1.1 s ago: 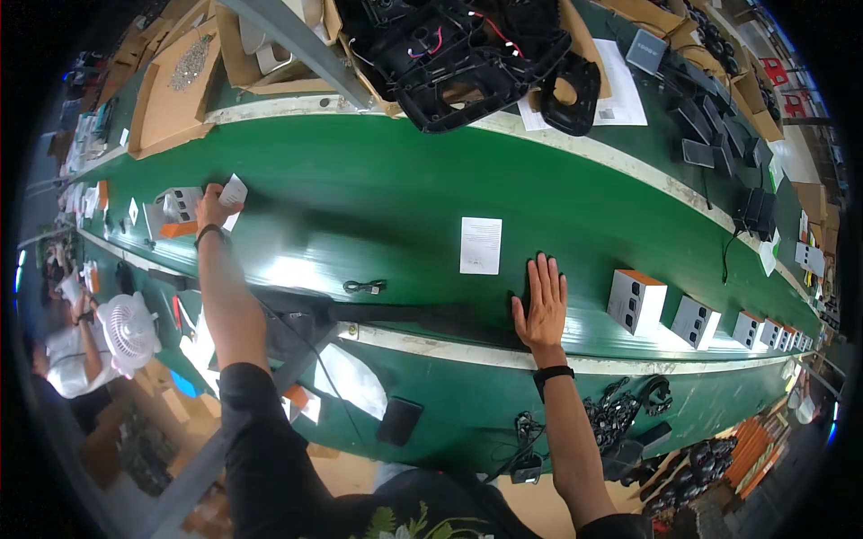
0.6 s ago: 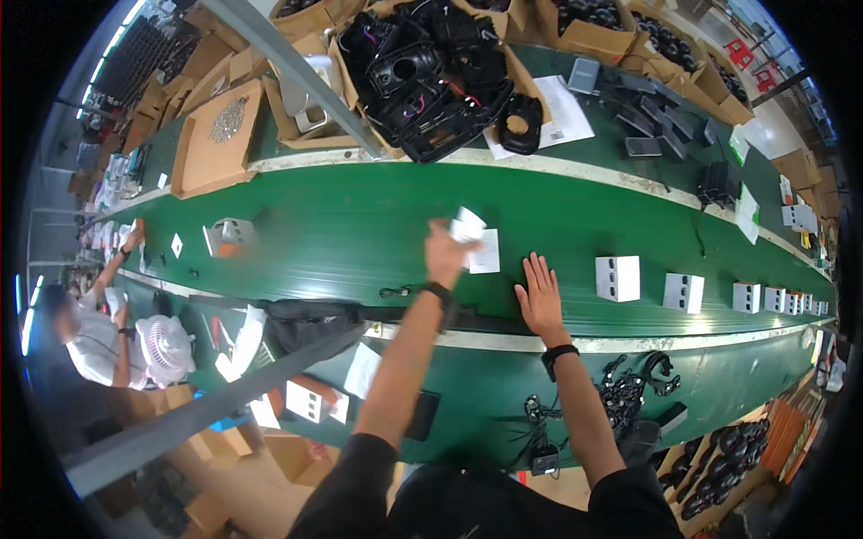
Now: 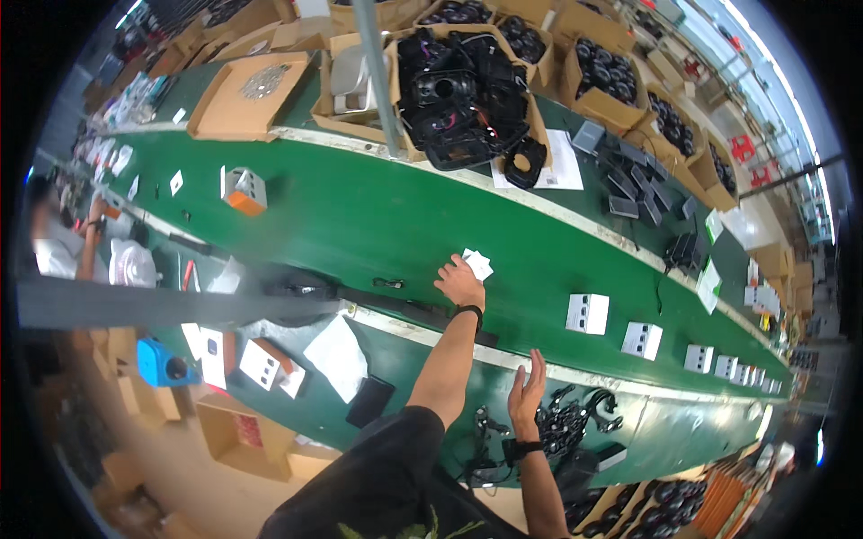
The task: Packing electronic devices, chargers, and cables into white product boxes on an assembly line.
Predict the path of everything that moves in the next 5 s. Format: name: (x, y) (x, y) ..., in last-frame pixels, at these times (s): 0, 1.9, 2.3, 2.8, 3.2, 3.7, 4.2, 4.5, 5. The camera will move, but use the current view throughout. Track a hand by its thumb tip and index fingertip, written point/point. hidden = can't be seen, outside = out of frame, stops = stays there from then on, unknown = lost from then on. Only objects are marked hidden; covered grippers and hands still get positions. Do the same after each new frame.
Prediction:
white and orange product box: (244, 190) (244, 190) (254, 203) (369, 424) (413, 432) stops
bundled black cable: (390, 283) (453, 427) (458, 434) (434, 453) (421, 452) hidden hidden hidden hidden
left hand: (478, 282)/(459, 262) (269, 276)/(236, 263) (270, 215)/(237, 205) (373, 427)/(347, 394) (420, 426)/(400, 402) (407, 424)/(397, 403) (406, 423)/(402, 407) (407, 438)/(416, 425) (405, 434)/(413, 422)
right hand: (524, 366)/(536, 349) (469, 415)/(476, 406) (470, 438)/(481, 428) (433, 449)/(435, 440) (432, 455)/(432, 451) (421, 427)/(417, 419) (425, 441)/(422, 429) (431, 442)/(430, 430) (429, 434)/(425, 423)

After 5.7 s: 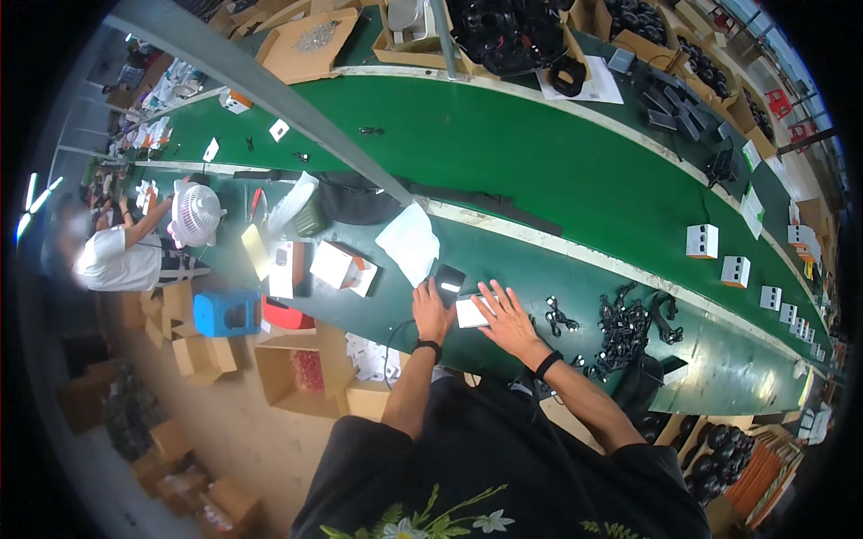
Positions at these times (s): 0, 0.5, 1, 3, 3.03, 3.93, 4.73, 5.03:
white and orange product box: (472, 313) (482, 308) (478, 311) (682, 251) stops
black smartphone: (446, 286) (443, 290) (443, 292) (430, 305) stops
left hand: (456, 304)/(433, 279) (455, 305)/(430, 284) (455, 306)/(431, 285) (440, 449)/(447, 418) (441, 450)/(449, 421) (451, 453)/(470, 433) (439, 450)/(472, 424) outside
right hand: (483, 330)/(476, 300) (490, 327)/(488, 293) (468, 334)/(468, 293) (551, 328)/(568, 298) (550, 328)/(568, 298) (555, 325)/(568, 298) (556, 321)/(569, 292) (562, 322)/(572, 289)

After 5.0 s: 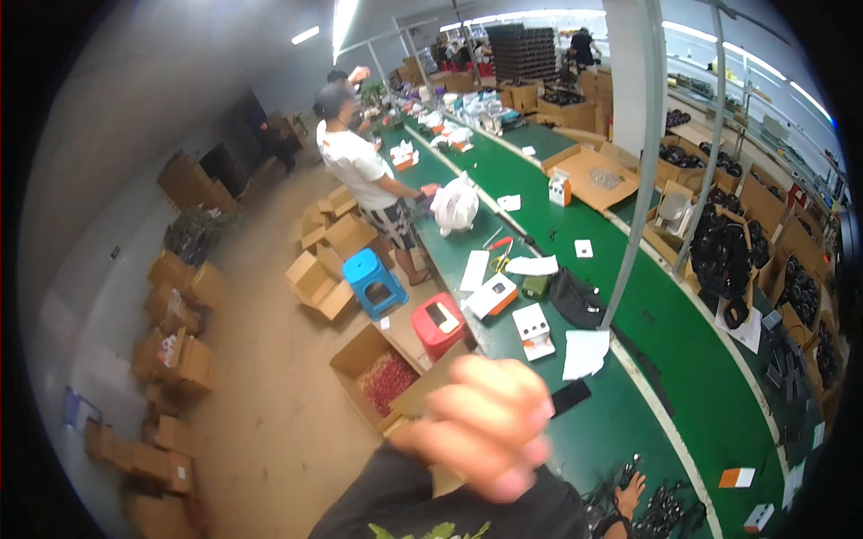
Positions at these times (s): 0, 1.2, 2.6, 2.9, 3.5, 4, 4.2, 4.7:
white paper leaflet: (584, 248) (584, 248) (607, 260) (572, 216) (541, 214) (541, 187) (515, 177) (440, 361)
small stack of white leaflets: (508, 202) (508, 202) (508, 202) (508, 202) (544, 197) (534, 205) (479, 244) (432, 388)
bundled black cable: (681, 306) (681, 306) (631, 254) (591, 216) (599, 201) (575, 178) (555, 143) (601, 247)
bundled black cable: hidden (574, 242) (574, 242) (574, 242) (574, 242) (585, 253) (598, 265) (666, 318)
left hand: (518, 483)/(515, 480) (573, 369)/(582, 363) (612, 287)/(613, 270) (578, 243)/(567, 236) (535, 236)/(524, 226) (529, 223)/(524, 222) (491, 228)/(487, 226) (435, 391)/(429, 396)
right hand: (617, 493)/(643, 473) (616, 494)/(640, 478) (676, 370)/(683, 361) (629, 342)/(639, 336) (632, 322)/(637, 318) (584, 283)/(596, 284) (609, 293)/(615, 294) (681, 345)/(687, 347)

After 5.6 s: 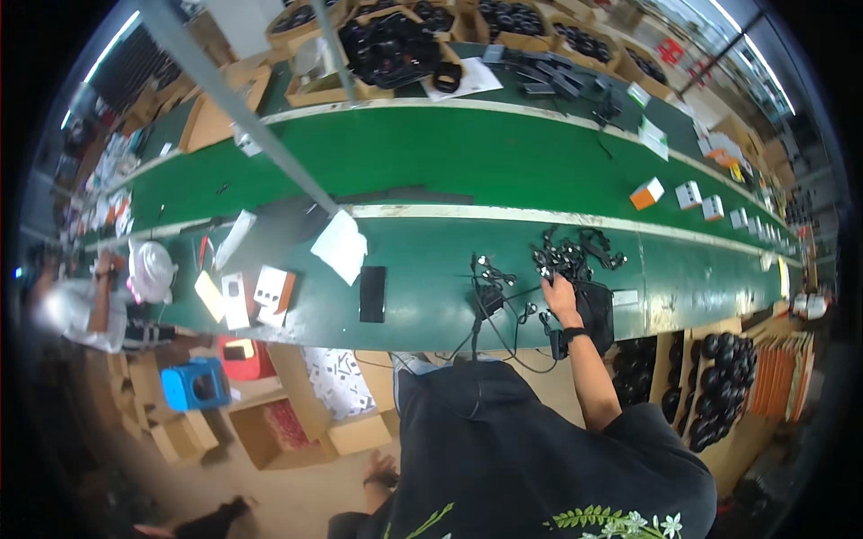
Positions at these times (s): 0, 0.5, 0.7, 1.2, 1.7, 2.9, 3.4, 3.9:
black adapter with cord: (488, 300) (488, 300) (486, 297) (507, 304) (526, 311) (507, 312) (495, 314) (499, 319)
left hand: (375, 442)/(383, 446) (342, 392)/(340, 391) (353, 389)/(349, 388) (361, 430)/(360, 431) (372, 391)/(365, 390) (374, 397)/(367, 396) (389, 424)/(385, 424) (387, 407)/(382, 406)
right hand: (543, 280)/(553, 279) (510, 309)/(516, 288) (482, 318)/(504, 277) (508, 321)/(521, 285) (536, 320)/(538, 285) (508, 316)/(526, 287) (500, 321)/(518, 291) (502, 331)/(523, 294)

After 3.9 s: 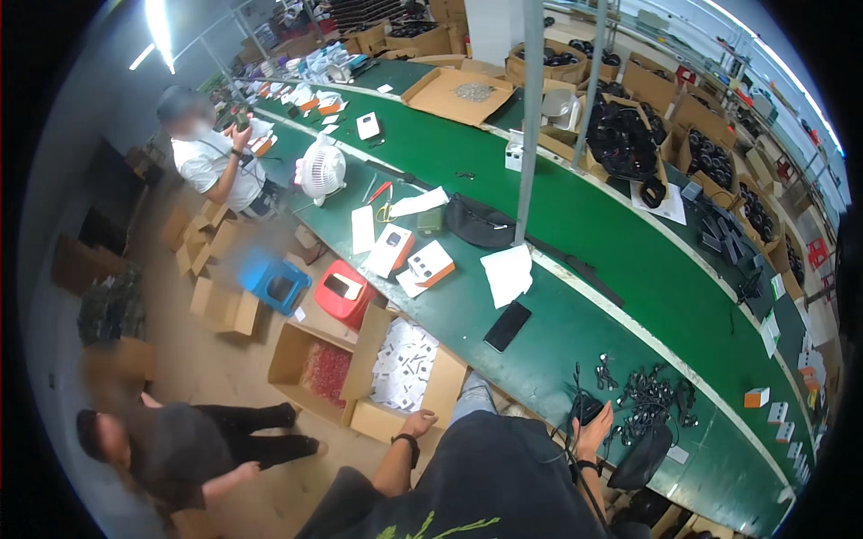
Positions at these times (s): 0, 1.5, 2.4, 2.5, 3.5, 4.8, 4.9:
white and orange product box: (515, 152) (515, 152) (515, 152) (515, 152) (515, 152) (593, 179) (601, 184)
bundled black cable: hidden hidden hidden hidden hidden (632, 295) (620, 280)
left hand: (441, 417)/(435, 414) (451, 419)/(443, 414) (451, 421)/(443, 416) (451, 420)/(443, 415) (474, 226)/(480, 224) (582, 212)/(573, 190) (590, 226)/(580, 204)
right hand: (578, 420)/(615, 401) (583, 424)/(611, 405) (581, 427)/(610, 406) (581, 427)/(610, 406) (634, 422)/(654, 402) (627, 298)/(634, 289) (616, 285)/(624, 275)

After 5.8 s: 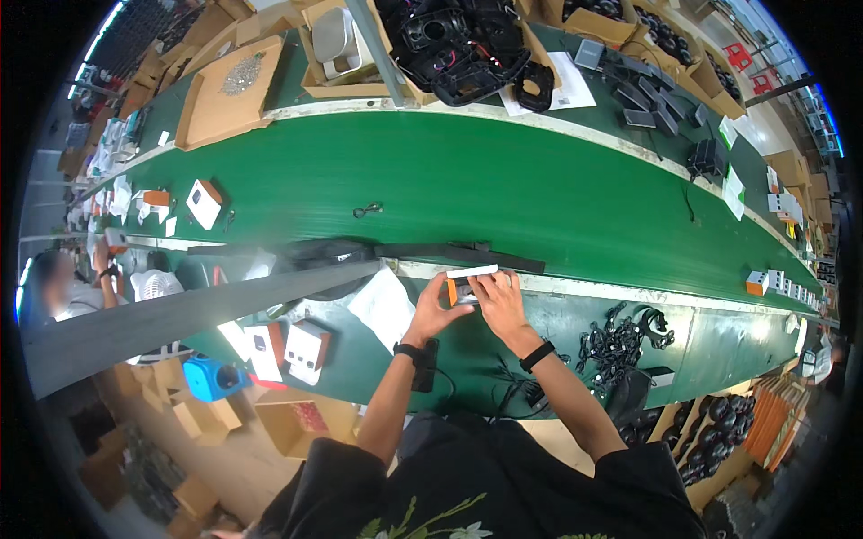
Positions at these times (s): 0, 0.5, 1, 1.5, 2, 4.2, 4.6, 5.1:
white and orange product box: (469, 287) (475, 296) (477, 294) (479, 295) (474, 290) (620, 225) stops
white and orange product box: (204, 203) (204, 203) (204, 203) (204, 203) hidden (465, 307) (465, 312) (468, 315)
left hand: (472, 303)/(461, 271) (466, 300)/(467, 273) (467, 312)/(481, 293) (468, 314)/(482, 293) (467, 322)/(470, 290) (456, 302)/(456, 295) (454, 329)/(453, 302) (465, 338)/(473, 318)
right hand: (483, 295)/(477, 275) (487, 310)/(490, 301) (495, 311)/(487, 294) (501, 316)/(490, 295) (500, 291)/(492, 268) (484, 337)/(482, 332) (486, 327)/(475, 311) (486, 333)/(486, 323)

